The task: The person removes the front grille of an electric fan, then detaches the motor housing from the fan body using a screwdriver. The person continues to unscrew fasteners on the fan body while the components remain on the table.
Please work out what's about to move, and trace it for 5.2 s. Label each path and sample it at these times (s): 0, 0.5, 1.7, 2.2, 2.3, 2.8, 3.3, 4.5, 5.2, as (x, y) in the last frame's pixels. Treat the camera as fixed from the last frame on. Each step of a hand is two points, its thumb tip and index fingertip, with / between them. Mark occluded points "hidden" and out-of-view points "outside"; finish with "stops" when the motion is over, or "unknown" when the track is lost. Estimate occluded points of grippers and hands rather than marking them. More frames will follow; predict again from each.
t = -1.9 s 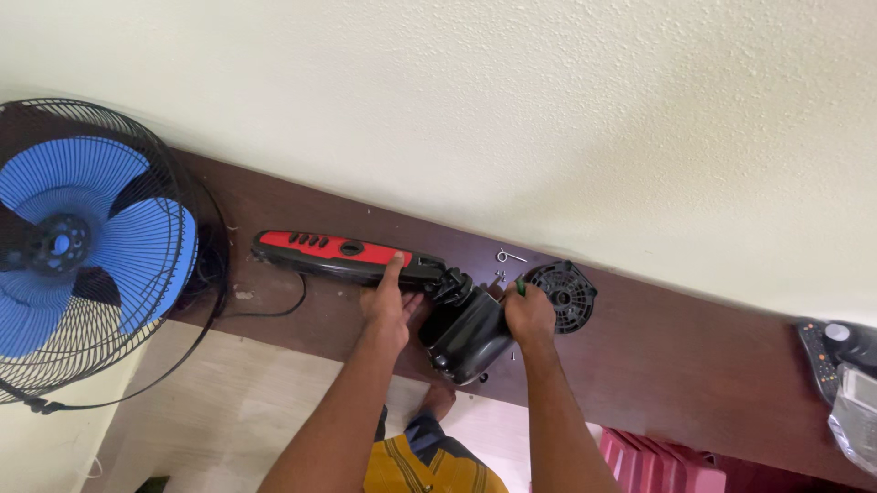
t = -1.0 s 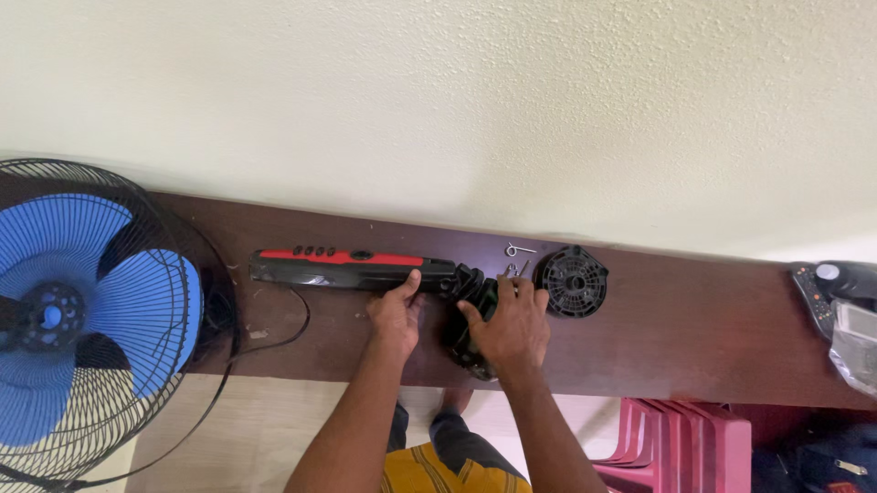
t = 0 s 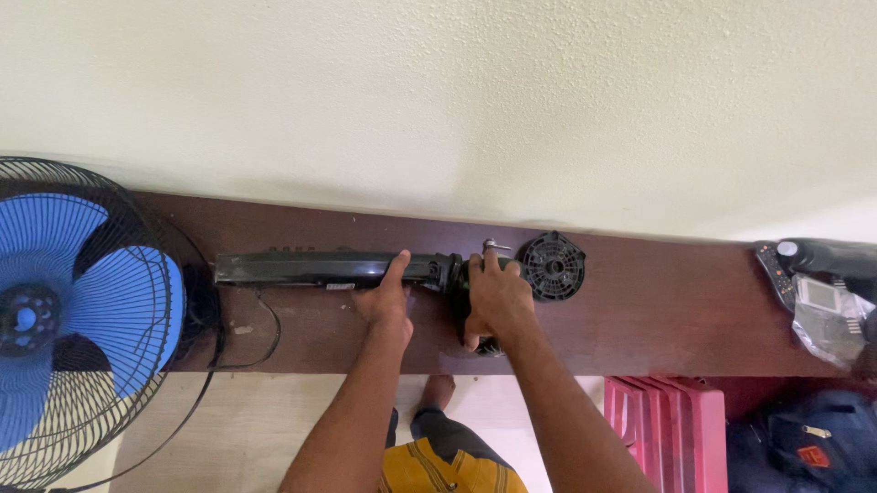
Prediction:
green-handled screwdriver: hidden hidden (491, 229) (525, 233) (527, 233) (514, 259) hidden hidden hidden
metal eye bolt: (496, 245) (496, 245) hidden hidden (528, 232) (526, 240) stops
left hand: (408, 258)/(362, 268) (404, 267)/(369, 268) (406, 267)/(384, 267) (404, 267)/(376, 269) (403, 267)/(371, 269) (402, 263)/(359, 271) (399, 263)/(361, 270) (386, 273)/(373, 282) (377, 253)/(388, 245)
right hand: (474, 349)/(481, 255) (466, 348)/(476, 266) (487, 233)/(480, 236) (526, 234)/(527, 248) (527, 231)/(530, 240) (491, 259)/(504, 252) (419, 319)/(422, 267) (447, 323)/(439, 291) (468, 318)/(449, 294)

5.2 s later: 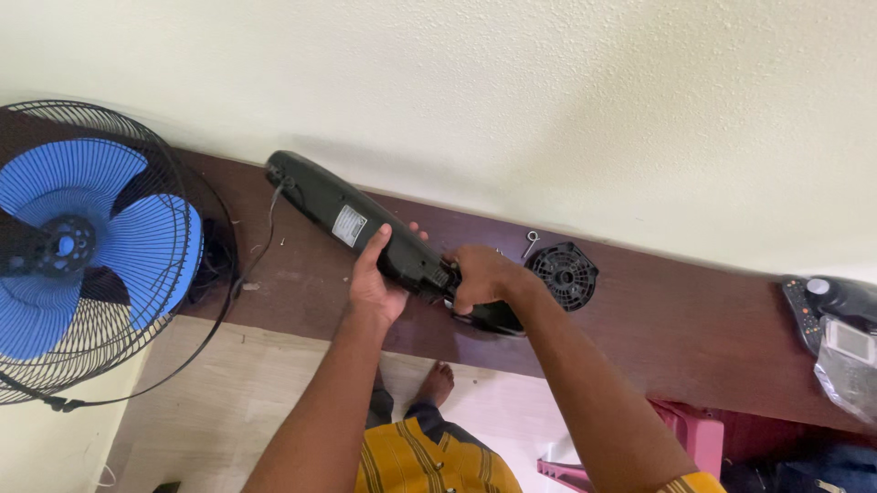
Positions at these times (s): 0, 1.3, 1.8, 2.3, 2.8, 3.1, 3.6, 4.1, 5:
black and red fan body with motor housing: (385, 244) (400, 233) (392, 228) (386, 230) (403, 232) (411, 234) (418, 235) stops
green-handled screwdriver: hidden (497, 255) (483, 250) (475, 232) (507, 245) (514, 254) (508, 260) (503, 261) (503, 253)
left hand: (385, 230)/(398, 225) (395, 219)/(384, 221) (401, 226)/(387, 218) (396, 229)/(381, 217) (424, 236)/(400, 221) (433, 240)/(409, 222) (436, 238)/(412, 219) stops
right hand: (468, 308)/(452, 283) (469, 246)/(457, 245) (475, 231)/(461, 228) (489, 210)/(461, 217) (497, 236)/(512, 222) (502, 249)/(508, 236) (503, 258)/(504, 242) (502, 261)/(511, 248) (500, 256)/(516, 253)

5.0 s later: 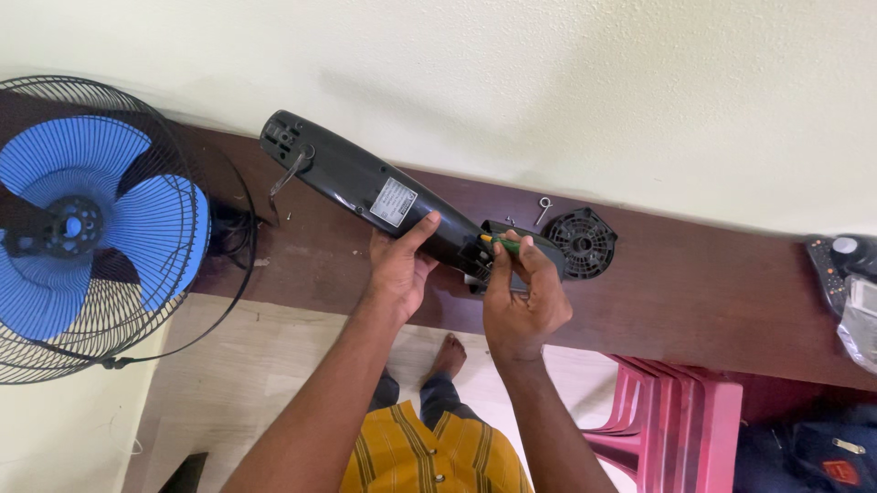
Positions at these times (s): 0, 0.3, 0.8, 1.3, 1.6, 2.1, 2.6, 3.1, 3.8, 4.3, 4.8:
green-handled screwdriver: (504, 242) (502, 243) (504, 241) (491, 244) (487, 244) (485, 243) stops
right hand: (501, 245)/(519, 242) (502, 245)/(517, 241) (505, 243)/(520, 237) (496, 245)/(499, 236) (481, 242)/(494, 238) (488, 237)/(485, 238) (488, 238)/(495, 224) (477, 240)/(484, 226) (495, 231)/(489, 222) (470, 243)/(484, 231) (480, 239)/(489, 221)

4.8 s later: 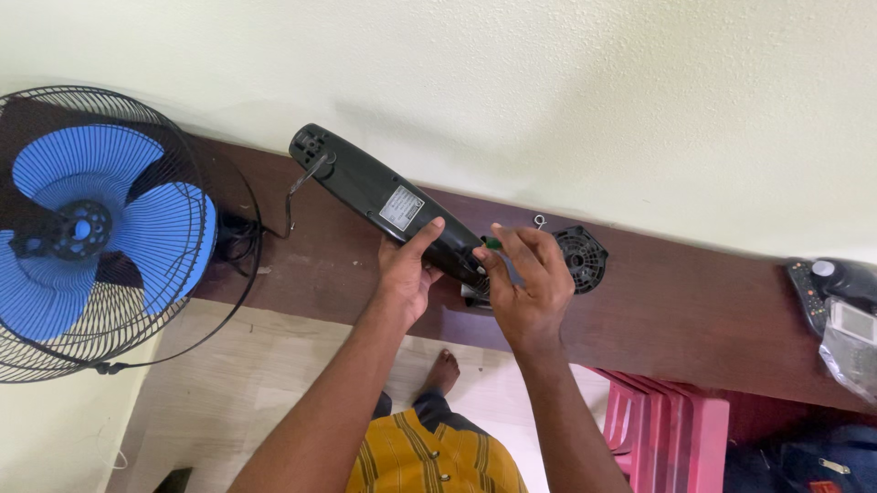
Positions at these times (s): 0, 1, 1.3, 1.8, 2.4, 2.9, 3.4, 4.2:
right hand: (486, 246)/(497, 229) (506, 234)/(504, 219) (501, 236)/(504, 223) (493, 238)/(497, 218) (495, 236)/(503, 214) (506, 241)/(504, 217) (496, 242)/(488, 224) (496, 237)/(493, 218)

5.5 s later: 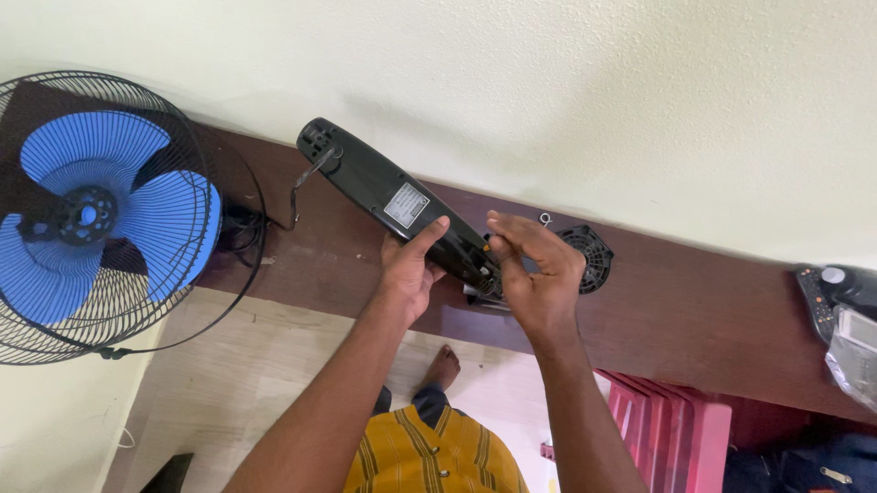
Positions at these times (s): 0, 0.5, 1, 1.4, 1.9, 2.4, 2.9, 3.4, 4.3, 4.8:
right hand: (495, 237)/(493, 222) (480, 241)/(491, 223) (494, 230)/(493, 214) (489, 236)/(498, 212) (502, 230)/(497, 209) (497, 239)/(498, 211) (487, 241)/(491, 221) (504, 232)/(495, 211) (492, 249)/(494, 223) (483, 254)/(476, 239)

